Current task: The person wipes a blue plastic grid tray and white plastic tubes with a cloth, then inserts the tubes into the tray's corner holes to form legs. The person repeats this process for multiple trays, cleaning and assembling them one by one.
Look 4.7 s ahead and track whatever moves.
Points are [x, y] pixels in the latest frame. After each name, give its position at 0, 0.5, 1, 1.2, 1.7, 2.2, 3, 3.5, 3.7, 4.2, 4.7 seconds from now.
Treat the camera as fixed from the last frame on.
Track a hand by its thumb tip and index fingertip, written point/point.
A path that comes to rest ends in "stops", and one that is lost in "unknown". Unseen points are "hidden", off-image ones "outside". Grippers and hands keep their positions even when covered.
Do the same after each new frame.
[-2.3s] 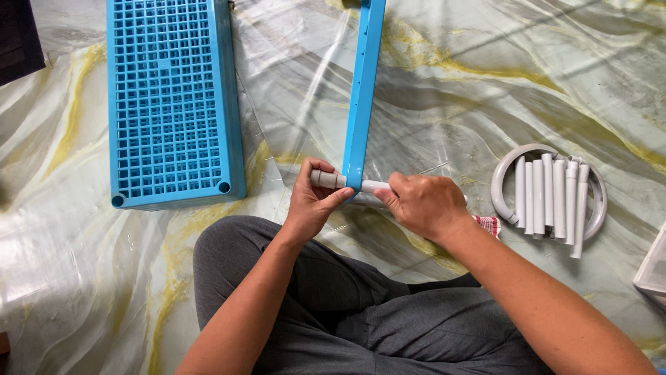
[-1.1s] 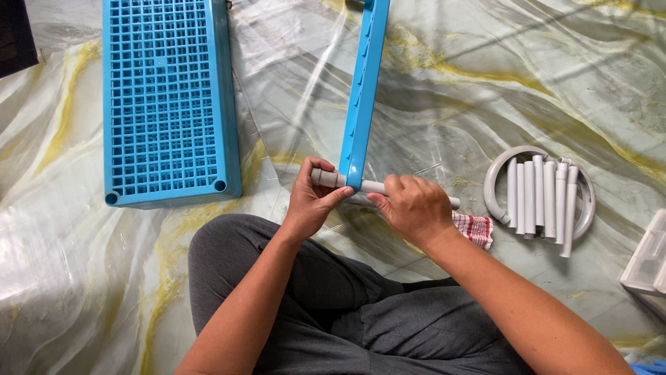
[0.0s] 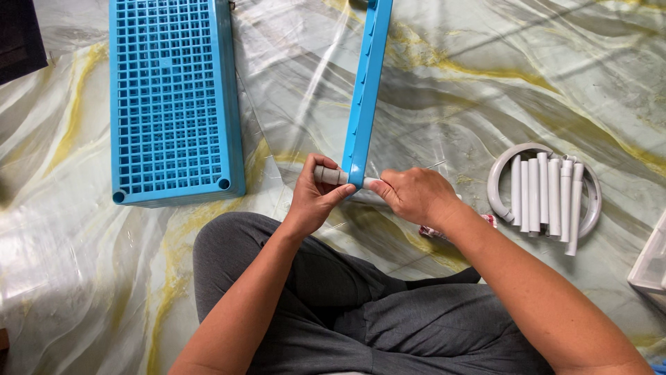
blue plastic grid tray: [367, 85] [371, 83] [376, 71] [394, 63] [416, 84] [413, 96] [440, 83] [435, 99] [422, 99] [399, 121] [391, 96]
white plastic tube: [401, 190] [412, 191] [389, 155] [353, 141] [316, 138] [283, 130] [264, 44] outside outside outside outside
left hand: [352, 186]/[336, 168] [338, 171]/[334, 165] [306, 162]/[320, 161] [305, 165]/[322, 168] [331, 179]/[329, 175] [326, 185]/[316, 169] [360, 151]/[368, 148] [401, 151]/[394, 142] [381, 142]/[376, 136] [335, 123]/[343, 112] [346, 161]/[339, 141]
right hand: [370, 184]/[396, 196] [473, 158]/[458, 168] [514, 171]/[492, 171] [491, 169]/[462, 173] [428, 156]/[421, 156] [438, 141]/[424, 141] [426, 148]/[425, 135] [463, 159]/[464, 148] [445, 172]/[425, 175] [493, 182]/[478, 193] [434, 167]/[422, 175]

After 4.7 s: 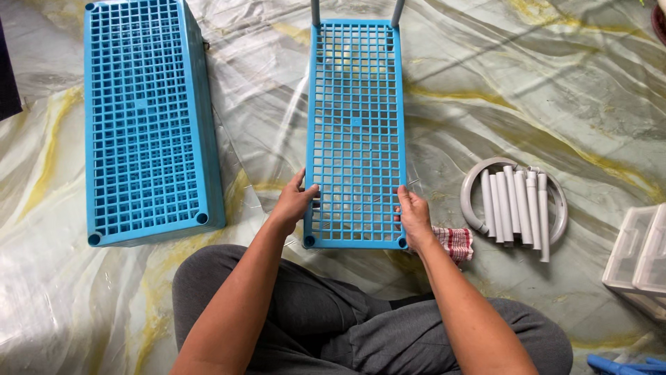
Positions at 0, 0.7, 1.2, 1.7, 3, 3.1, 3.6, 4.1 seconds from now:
white plastic tube: [398, 11] hidden hidden [396, 39] stops
red and white checked cloth: hidden [435, 241] [406, 185] [357, 148] [362, 206] [376, 195] [345, 221] [350, 190]
left hand: [317, 186]/[310, 167] [313, 191]/[292, 177] [314, 218]/[310, 194] [313, 216]/[311, 193] [340, 193]/[344, 194] [327, 191]/[328, 189] [290, 188]/[315, 193] [292, 190]/[316, 196]
right hand: [402, 187]/[391, 195] [428, 235]/[441, 212] [417, 189]/[417, 170] [360, 164]/[358, 144] [369, 183]/[359, 186] [381, 179]/[378, 178] [323, 248]/[312, 219] [333, 210]/[329, 181]

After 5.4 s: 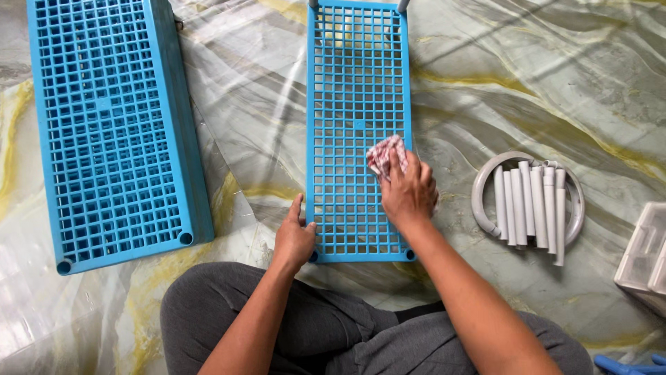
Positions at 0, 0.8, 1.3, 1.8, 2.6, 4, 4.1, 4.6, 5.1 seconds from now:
red and white checked cloth: [393, 162] [414, 256] [404, 215] [364, 132] [399, 177] [451, 222] [453, 228] [465, 234] [465, 234]
left hand: [314, 225]/[298, 194] [289, 198]/[302, 195] [288, 195]/[304, 195] [316, 223]/[297, 193] [317, 218]/[302, 199] [368, 232]/[373, 203] [377, 238]/[382, 206] [377, 241]/[385, 206] [395, 243]/[401, 221]
right hand: [382, 182]/[392, 153] [403, 250]/[422, 227] [392, 210]/[410, 186] [349, 135]/[362, 107] [390, 187]/[409, 160] [438, 215]/[457, 202] [439, 218]/[456, 204] [515, 190]/[519, 193] [514, 210]/[529, 208]

